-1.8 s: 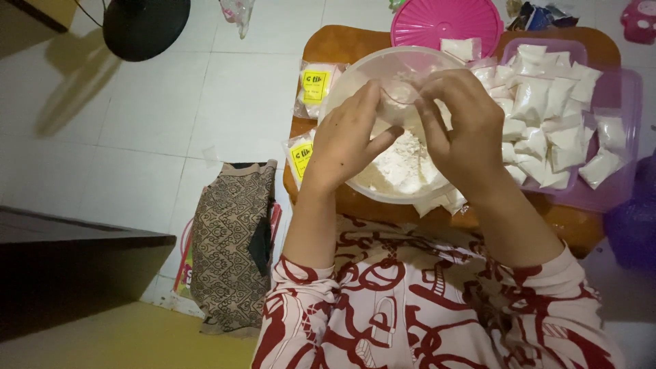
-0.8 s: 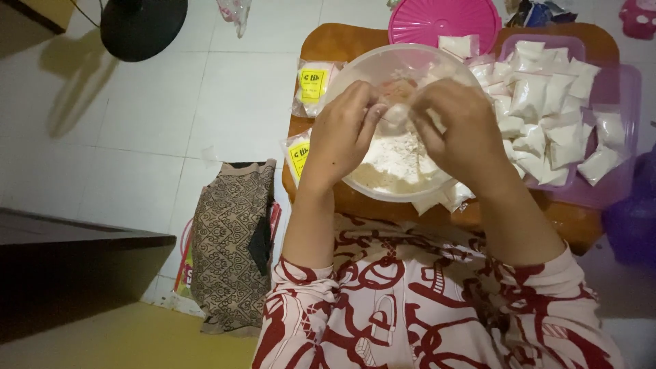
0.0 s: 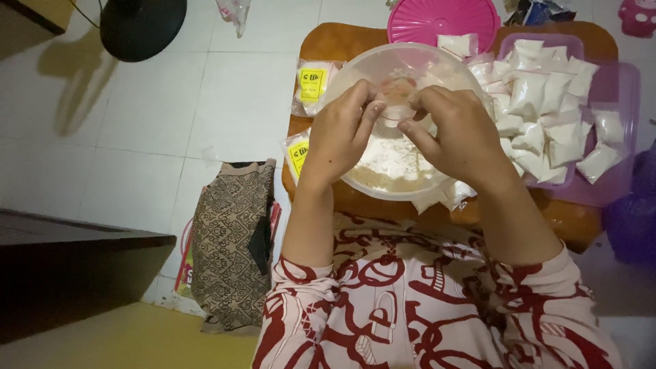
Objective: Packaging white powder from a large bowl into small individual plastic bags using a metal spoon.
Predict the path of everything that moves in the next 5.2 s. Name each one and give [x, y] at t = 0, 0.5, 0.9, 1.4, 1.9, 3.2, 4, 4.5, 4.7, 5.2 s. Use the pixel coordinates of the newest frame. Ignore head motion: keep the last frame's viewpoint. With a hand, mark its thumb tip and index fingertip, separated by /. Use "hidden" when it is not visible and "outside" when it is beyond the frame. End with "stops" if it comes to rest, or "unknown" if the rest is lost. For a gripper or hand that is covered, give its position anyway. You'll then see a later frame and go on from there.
small powder-filled zip bag: [395, 116] [394, 121] [395, 126] [396, 126] [395, 122] [394, 126] [395, 121] [399, 120] [426, 122] [634, 123]
left hand: [380, 103]/[375, 109] [380, 103]/[375, 112] [393, 118]/[386, 109] [386, 119]/[382, 97] [385, 113]/[377, 95] [384, 127]/[373, 115] [381, 113]/[362, 115] [377, 108]/[356, 111] [391, 127]/[369, 100] [386, 119]/[366, 102]
right hand: [408, 124]/[412, 113] [413, 121]/[413, 117] [417, 118]/[414, 119] [417, 118]/[415, 118] [412, 117]/[414, 114] [408, 126]/[405, 123] [416, 106]/[420, 108] [421, 114]/[422, 113] [453, 98]/[452, 99] outside

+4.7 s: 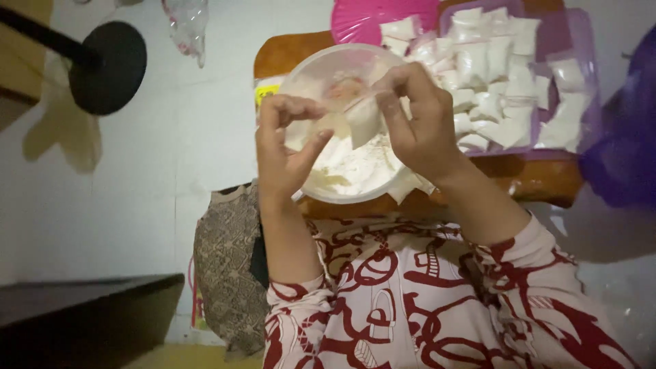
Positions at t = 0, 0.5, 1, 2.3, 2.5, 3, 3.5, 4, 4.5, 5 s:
small powder-filled zip bag: [364, 120] [578, 77] [544, 86] stops
small clear zip bag: hidden hidden hidden hidden hidden hidden hidden [260, 154] [238, 155] [326, 99]
left hand: [332, 131]/[303, 110] [323, 125]/[298, 113] [318, 126]/[297, 114] [315, 124]/[295, 118] [312, 131]/[299, 123] [259, 139]/[248, 133] [281, 165]/[280, 158] [254, 162]/[250, 156] [242, 160]/[219, 158] [321, 118]/[308, 98]
right hand: [382, 92]/[382, 93] [616, 59]/[623, 51] [613, 75]/[619, 52] [620, 82]/[649, 54] [427, 101]/[419, 62] [344, 131]/[338, 111] [340, 133]/[336, 114] [337, 136]/[334, 121] [336, 133]/[330, 112] [343, 113]/[331, 106]

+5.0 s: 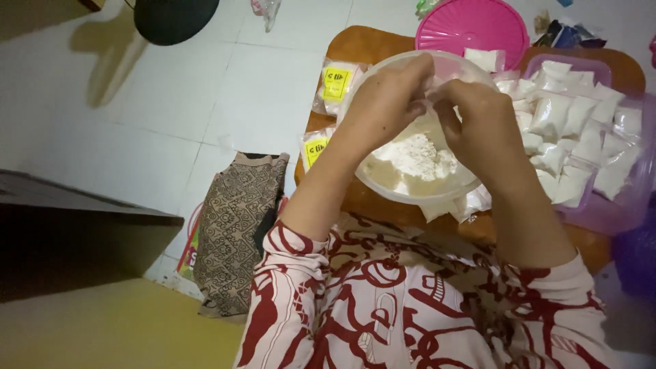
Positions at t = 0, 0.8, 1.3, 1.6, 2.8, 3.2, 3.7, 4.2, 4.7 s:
left hand: [417, 107]/[419, 83] [431, 127]/[433, 106] [428, 113]/[427, 110] [425, 105]/[425, 107] [431, 107]/[424, 109] [432, 117]/[426, 113] [429, 116]/[432, 112] [426, 101]/[426, 106] [428, 95]/[424, 100]
right hand: [441, 109]/[434, 98] [438, 100]/[457, 84] [448, 109]/[454, 93] [447, 105]/[458, 90] [444, 105]/[455, 82] [448, 108]/[458, 86] [441, 112]/[453, 90] [444, 112]/[440, 109] [452, 114]/[433, 111]

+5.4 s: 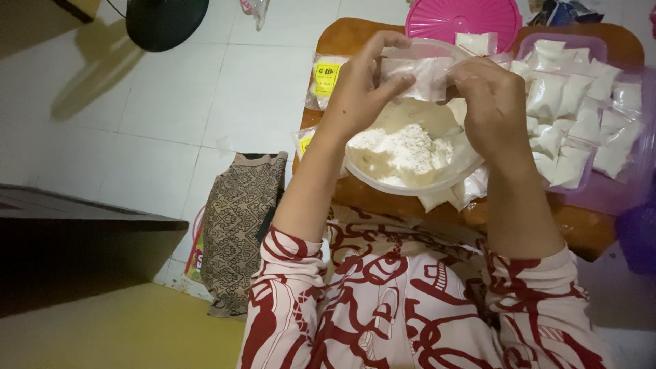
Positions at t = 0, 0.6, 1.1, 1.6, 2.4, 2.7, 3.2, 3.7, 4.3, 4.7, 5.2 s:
small clear zip bag: [416, 79] [417, 83] [417, 88] [418, 91] [418, 85] [417, 86] [417, 82] [410, 77] [402, 77] [396, 76] [387, 76]
long metal spoon: hidden hidden hidden hidden hidden hidden hidden hidden hidden [430, 124] [406, 152]
left hand: [413, 80]/[407, 45] [418, 112]/[428, 55] [422, 107]/[420, 77] [427, 112]/[431, 77] [430, 108]/[420, 76] [425, 106]/[417, 82] [434, 102]/[417, 75] [427, 89]/[417, 58] [449, 80]/[438, 60] [429, 102]/[425, 82] [407, 83]/[385, 85]
right hand: [461, 77]/[439, 84] [442, 87]/[424, 93] [440, 86]/[429, 99] [438, 88]/[417, 96] [442, 82]/[431, 97] [436, 83]/[414, 90] [443, 77]/[429, 97] [452, 85]/[450, 78] [452, 141]/[451, 146] [449, 133]/[444, 128] [405, 142]/[402, 142]

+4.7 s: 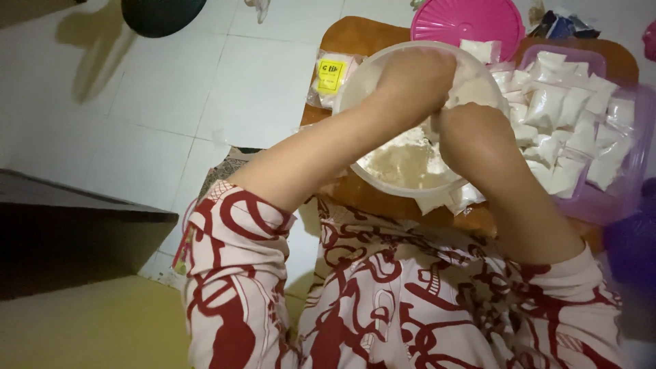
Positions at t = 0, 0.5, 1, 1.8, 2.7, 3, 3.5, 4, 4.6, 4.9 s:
small clear zip bag: [407, 74] [399, 73] [396, 71] [417, 99] [418, 95] [419, 92] [416, 89] [412, 81] stops
long metal spoon: [435, 125] [410, 151] [446, 112] [528, 84] [447, 105] [455, 109] [477, 99] [440, 134] [430, 153] [426, 152]
left hand: [434, 102]/[431, 83] [419, 81]/[396, 82] [414, 79]/[399, 68] [423, 117]/[411, 83] [418, 116]/[416, 89] [426, 113]/[418, 90] [427, 102]/[411, 86] [427, 95]/[408, 61] [425, 95]/[409, 64] [423, 96]/[405, 75]
right hand: [453, 134]/[448, 129] [410, 141]/[407, 141] [485, 74]/[466, 90] [645, 60]/[623, 62] [482, 98]/[468, 95] [479, 127]/[476, 127] [514, 134]/[506, 130] [437, 103]/[441, 102] [424, 130]/[426, 132] [423, 128]/[421, 128]

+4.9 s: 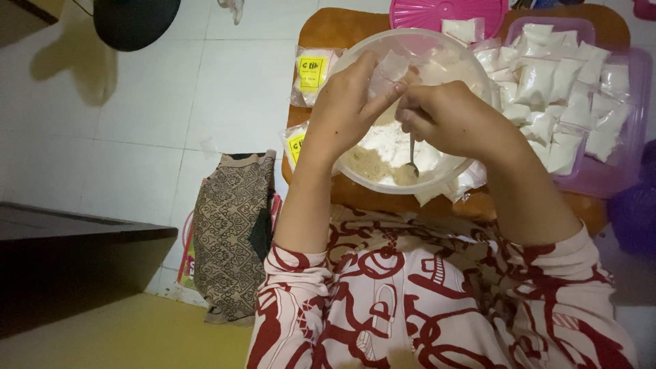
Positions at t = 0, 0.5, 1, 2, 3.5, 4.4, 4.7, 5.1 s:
small clear zip bag: [388, 74] [386, 74] [390, 80] [394, 90] [395, 81] [390, 72] [387, 74] [383, 72]
long metal spoon: [412, 144] [431, 106] [517, 72] [481, 79] [499, 76] [410, 145] [410, 139] [430, 111]
left hand: [401, 87]/[382, 66] [406, 85]/[386, 55] [403, 95]/[380, 75] [402, 113]/[391, 77] [405, 101]/[398, 72] [407, 93]/[391, 57] [404, 93]/[392, 56] [400, 85]/[390, 51]
right hand: [407, 119]/[405, 119] [457, 65]/[453, 64] [581, 35]/[574, 38] [533, 55]/[527, 53] [593, 86]/[585, 90] [405, 130]/[406, 135] [407, 117]/[402, 121] [452, 77]/[445, 80]

